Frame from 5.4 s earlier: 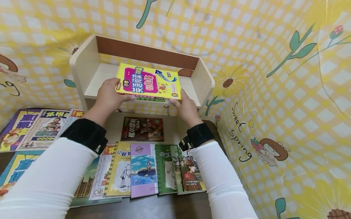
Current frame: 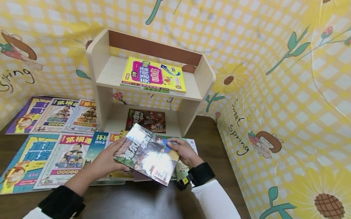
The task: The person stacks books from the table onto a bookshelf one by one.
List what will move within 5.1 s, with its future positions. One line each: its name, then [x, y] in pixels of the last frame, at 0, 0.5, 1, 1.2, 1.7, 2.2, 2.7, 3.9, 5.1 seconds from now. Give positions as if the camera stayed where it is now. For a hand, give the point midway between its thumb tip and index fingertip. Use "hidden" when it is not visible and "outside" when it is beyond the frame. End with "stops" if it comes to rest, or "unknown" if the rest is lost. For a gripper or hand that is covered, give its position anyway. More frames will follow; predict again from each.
Sherlock Holmes cartoon book: [147, 154] [147, 146] [143, 134] [144, 132] [146, 131] [146, 130] [147, 130] [147, 124] [147, 121]
left hand: [124, 151] [124, 147] [121, 140] [121, 138] [124, 135] [126, 134] [128, 134] [127, 128] [129, 126]
right hand: [162, 141] [168, 134] [159, 137] [159, 137] [157, 136] [154, 134] [155, 135] [156, 131] [157, 127]

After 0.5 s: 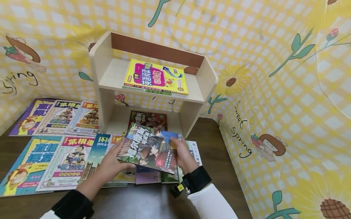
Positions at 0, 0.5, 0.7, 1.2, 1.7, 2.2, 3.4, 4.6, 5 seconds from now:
Sherlock Holmes cartoon book: [149, 148] [145, 136] [146, 134] [148, 133] [148, 132] [149, 132] [149, 126] [149, 123] [148, 123]
left hand: [126, 150] [123, 142] [123, 140] [126, 137] [128, 136] [130, 136] [129, 130] [131, 128] [127, 131]
right hand: [170, 136] [161, 140] [161, 139] [159, 138] [156, 136] [157, 137] [157, 133] [159, 129] [168, 135]

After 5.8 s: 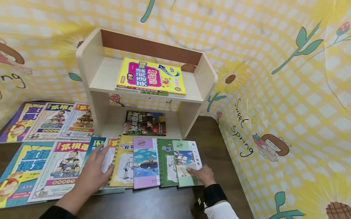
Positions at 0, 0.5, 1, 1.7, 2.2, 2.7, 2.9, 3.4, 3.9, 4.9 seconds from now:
pale green and white illustrated book: [189, 163] [188, 163] [190, 164] [191, 163] [173, 156] [149, 163] [145, 166] [145, 166] [142, 148] [150, 108]
left hand: [108, 155] [102, 164] [103, 163] [105, 163] [116, 156] [118, 153] [116, 156] [118, 158] [115, 150] [118, 113]
right hand: [190, 167] [188, 170] [195, 168] [195, 165] [181, 156] [161, 156] [157, 158] [157, 155] [167, 136] [175, 119]

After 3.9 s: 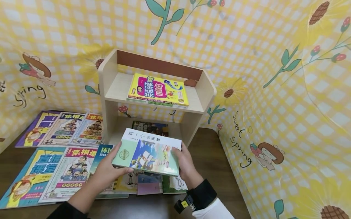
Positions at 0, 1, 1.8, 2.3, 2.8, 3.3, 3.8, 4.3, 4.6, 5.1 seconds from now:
pale green and white illustrated book: [147, 152] [155, 115] [159, 101] [159, 96] [159, 92] [159, 91] stops
left hand: [122, 152] [128, 118] [134, 102] [138, 98] [137, 93] [137, 92] unknown
right hand: [169, 142] [177, 125] [176, 108] [176, 103] [174, 99] [175, 98] unknown

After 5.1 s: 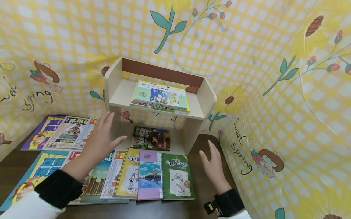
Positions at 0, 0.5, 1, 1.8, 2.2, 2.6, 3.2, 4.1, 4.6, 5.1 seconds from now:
green Diary of a Wimpy Kid book: [177, 176] [177, 176] [175, 176] [175, 175] [176, 176] [176, 175] [177, 174] [152, 177] [149, 183] [150, 178]
left hand: [115, 124] [107, 148] [106, 154] [108, 155] [107, 158] [109, 159] [112, 162] [123, 166] stops
right hand: [198, 144] [186, 172] [177, 183] [175, 182] [176, 183] [178, 182] [184, 175] [163, 169] [160, 171] [163, 167]

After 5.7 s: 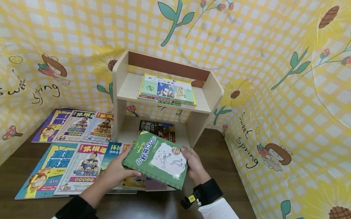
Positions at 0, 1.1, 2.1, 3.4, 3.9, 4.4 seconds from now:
green Diary of a Wimpy Kid book: [156, 159] [154, 144] [169, 113] [169, 95] [169, 89] [169, 86]
left hand: [132, 156] [127, 147] [142, 117] [145, 95] [148, 90] [151, 89]
right hand: [177, 147] [176, 154] [190, 127] [186, 104] [185, 98] [184, 95]

